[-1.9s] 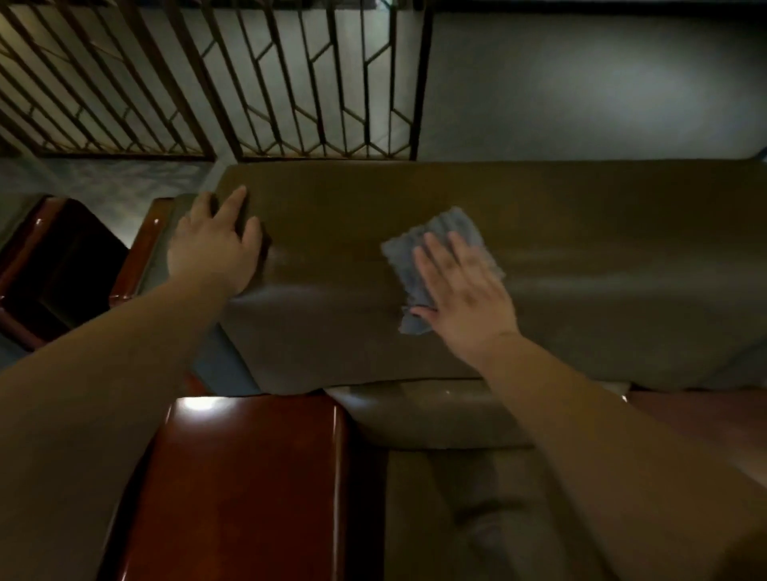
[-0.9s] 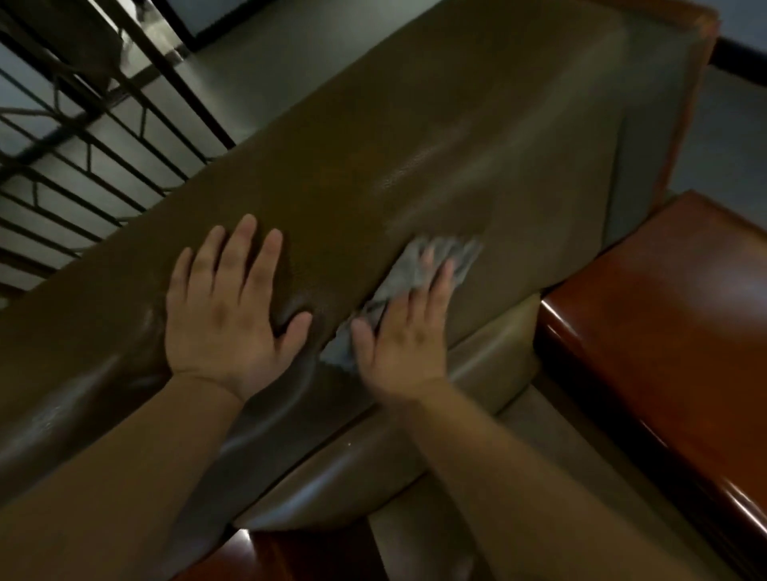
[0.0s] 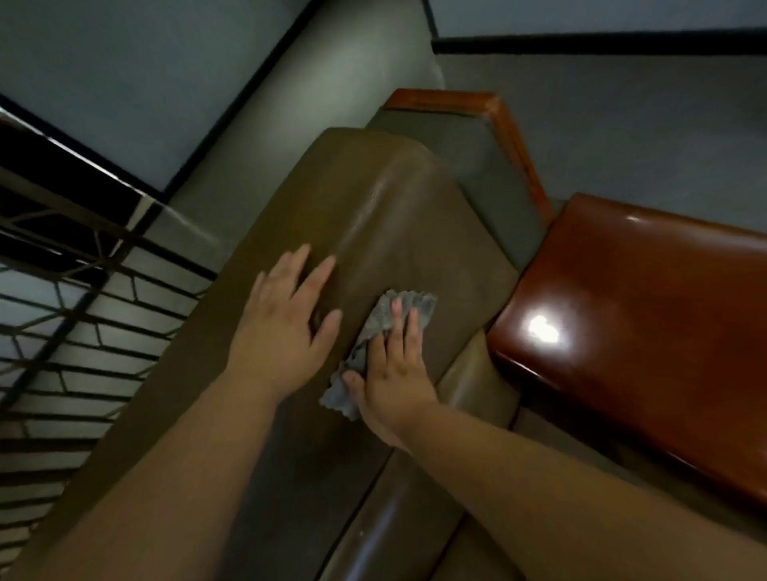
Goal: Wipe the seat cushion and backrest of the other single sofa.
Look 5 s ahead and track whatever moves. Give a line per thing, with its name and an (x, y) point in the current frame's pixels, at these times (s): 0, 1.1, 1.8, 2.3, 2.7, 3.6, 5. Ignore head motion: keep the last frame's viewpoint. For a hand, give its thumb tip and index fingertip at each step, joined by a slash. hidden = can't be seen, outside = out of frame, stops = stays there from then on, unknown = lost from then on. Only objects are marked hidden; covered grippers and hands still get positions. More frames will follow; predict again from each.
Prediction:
gray cleaning cloth: (378, 345) (455, 223) (431, 251) (412, 301) (392, 280) (379, 311) (421, 361)
left hand: (337, 309)/(327, 252) (372, 273)/(360, 212) (370, 274)/(360, 211) (377, 276)/(361, 212) (370, 267)/(361, 210) (368, 262)/(362, 210) (268, 408)/(255, 346)
right hand: (348, 365)/(374, 320) (431, 236)/(464, 203) (410, 267)/(441, 230) (390, 317)/(423, 280) (366, 302)/(398, 261) (349, 334)/(383, 292) (395, 371)/(431, 347)

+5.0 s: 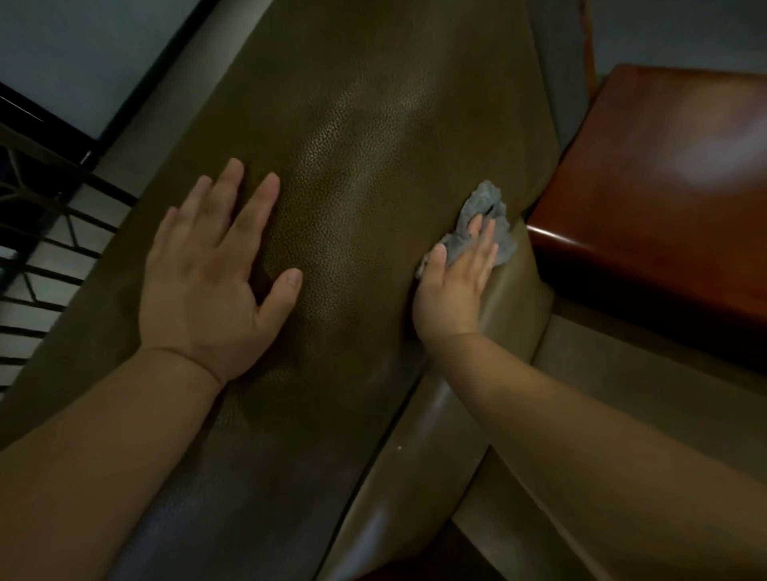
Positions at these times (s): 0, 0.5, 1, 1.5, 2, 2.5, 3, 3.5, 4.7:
gray cleaning cloth: (472, 232) (443, 259) (387, 288) (327, 273) (247, 305) (406, 361) (373, 414) (235, 432) (212, 551)
left hand: (295, 266)/(269, 179) (291, 260)/(263, 181) (288, 255)/(257, 178) (276, 249)/(259, 170) (274, 248)/(261, 174) (274, 246)/(253, 175) (80, 527)/(67, 431) (80, 517)/(69, 427) (79, 507)/(66, 422)
right hand: (442, 244)/(480, 219) (403, 266)/(445, 243) (336, 316)/(391, 272) (273, 314)/(321, 242) (241, 337)/(266, 263) (386, 386)/(424, 352) (342, 432)/(390, 392) (218, 465)/(277, 400) outside/(233, 502)

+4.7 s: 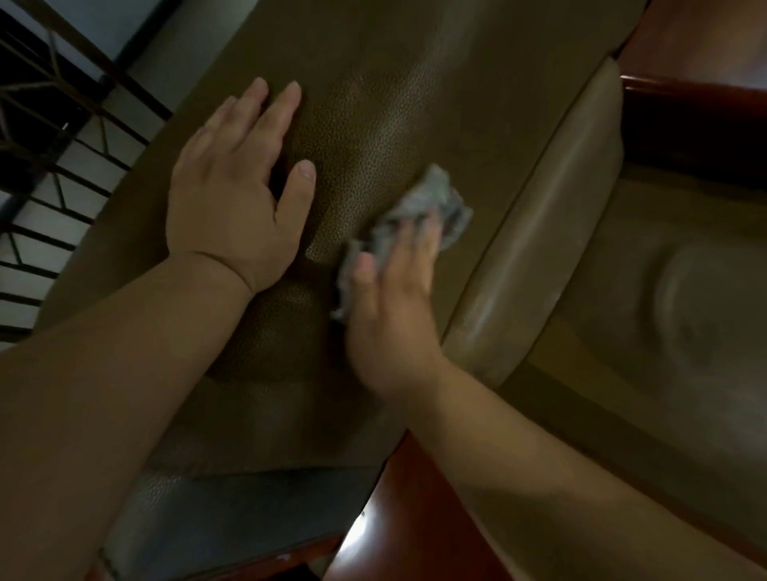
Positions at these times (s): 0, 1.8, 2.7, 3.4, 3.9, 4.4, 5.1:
gray cleaning cloth: (401, 237) (377, 388) (305, 393) (433, 347) (453, 356) (476, 324) (522, 236)
left hand: (301, 155)/(281, 83) (269, 153)/(248, 106) (269, 353)/(238, 248) (273, 357)/(234, 243) (233, 354)/(199, 249) (461, 346)/(448, 268) (504, 281)/(500, 212)
right hand: (366, 248)/(407, 213) (340, 409)/(386, 359) (264, 434)/(307, 364) (402, 368)/(446, 326) (434, 390)/(433, 346) (480, 363)/(472, 323) (529, 253)/(522, 227)

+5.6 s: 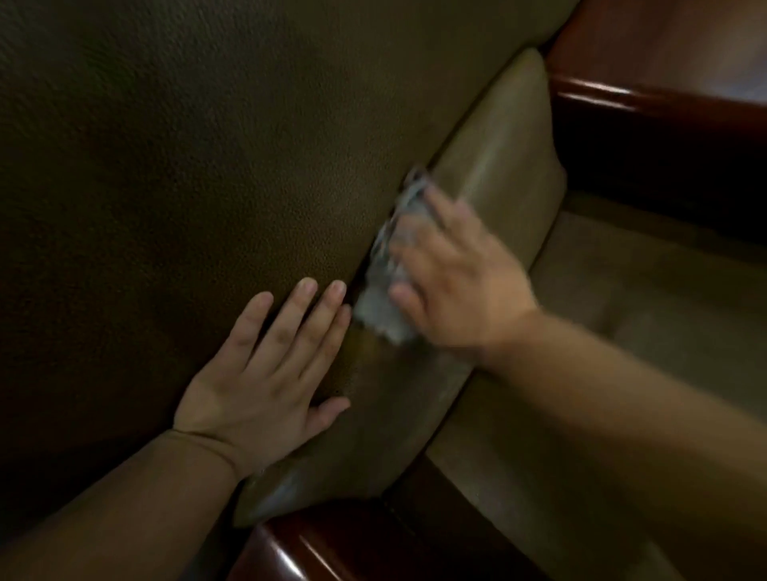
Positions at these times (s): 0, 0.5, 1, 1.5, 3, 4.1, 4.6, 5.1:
gray cleaning cloth: (399, 258) (400, 266) (375, 312) (432, 253) (542, 143) (566, 155) (543, 217) (522, 263)
left hand: (337, 380)/(331, 293) (340, 376)/(332, 292) (337, 372)/(328, 292) (337, 373)/(332, 291) (456, 279)/(480, 191) (460, 270)/(474, 185) (463, 270)/(482, 188) (468, 268)/(485, 205)
right hand: (396, 277)/(399, 238) (400, 284)/(401, 245) (357, 351)/(367, 302) (410, 271)/(439, 239) (525, 141)/(520, 150) (575, 152)/(578, 165) (527, 232)/(558, 214) (488, 271)/(529, 247)

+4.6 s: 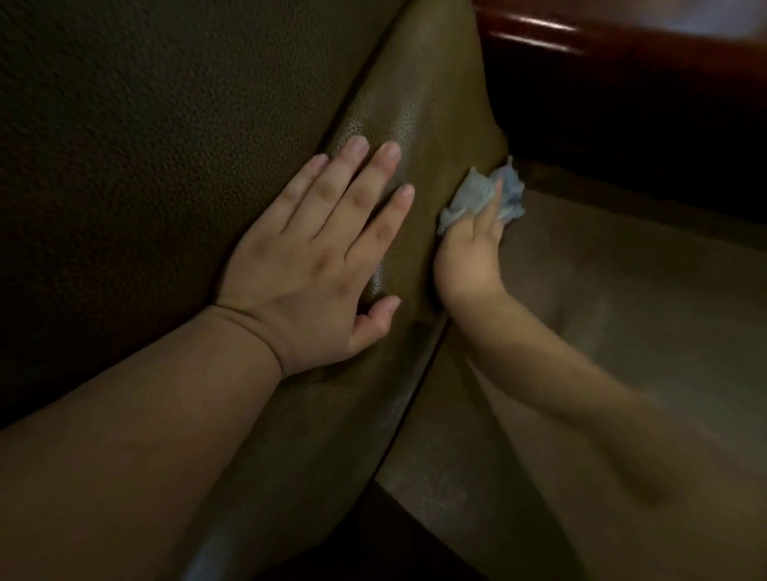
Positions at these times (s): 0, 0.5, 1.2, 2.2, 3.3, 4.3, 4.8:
gray cleaning cloth: (482, 199) (461, 258) (408, 363) (366, 445) (410, 372) (376, 371) (192, 460)
left hand: (387, 284)/(398, 174) (392, 281)/(406, 197) (389, 280)/(405, 195) (335, 362)/(353, 272) (291, 454)/(291, 364) (301, 462)/(286, 369) outside
right hand: (465, 220)/(499, 193) (422, 273)/(468, 237) (364, 412)/(415, 341) (333, 503)/(332, 462) (363, 405)/(401, 348) (329, 425)/(359, 352) (159, 540)/(152, 444)

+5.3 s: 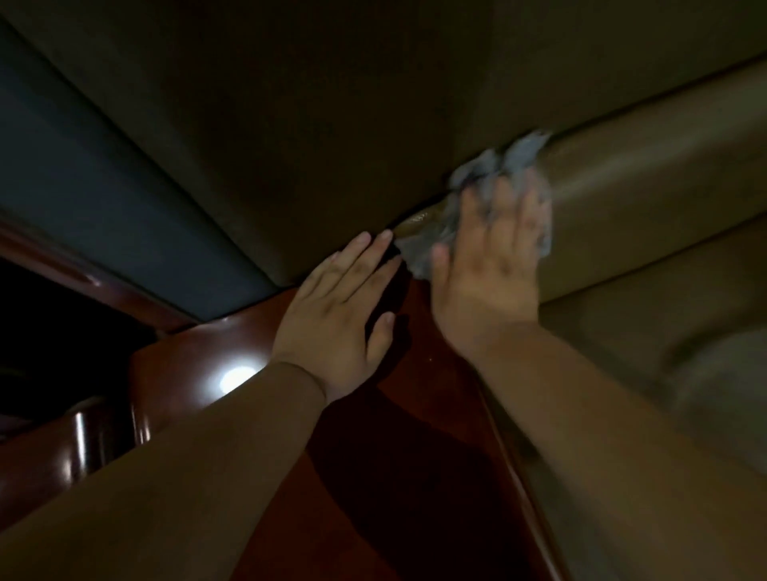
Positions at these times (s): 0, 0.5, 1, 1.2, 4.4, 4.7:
gray cleaning cloth: (485, 210) (490, 261) (489, 312) (487, 310) (632, 235) (592, 296)
left hand: (386, 305)/(390, 253) (386, 310)/(392, 256) (432, 321)/(385, 260) stops
right hand: (446, 239)/(477, 188) (471, 316)/(476, 256) (489, 350)/(462, 310) (485, 348)/(462, 304) (562, 219)/(636, 205) (553, 350)/(568, 287)

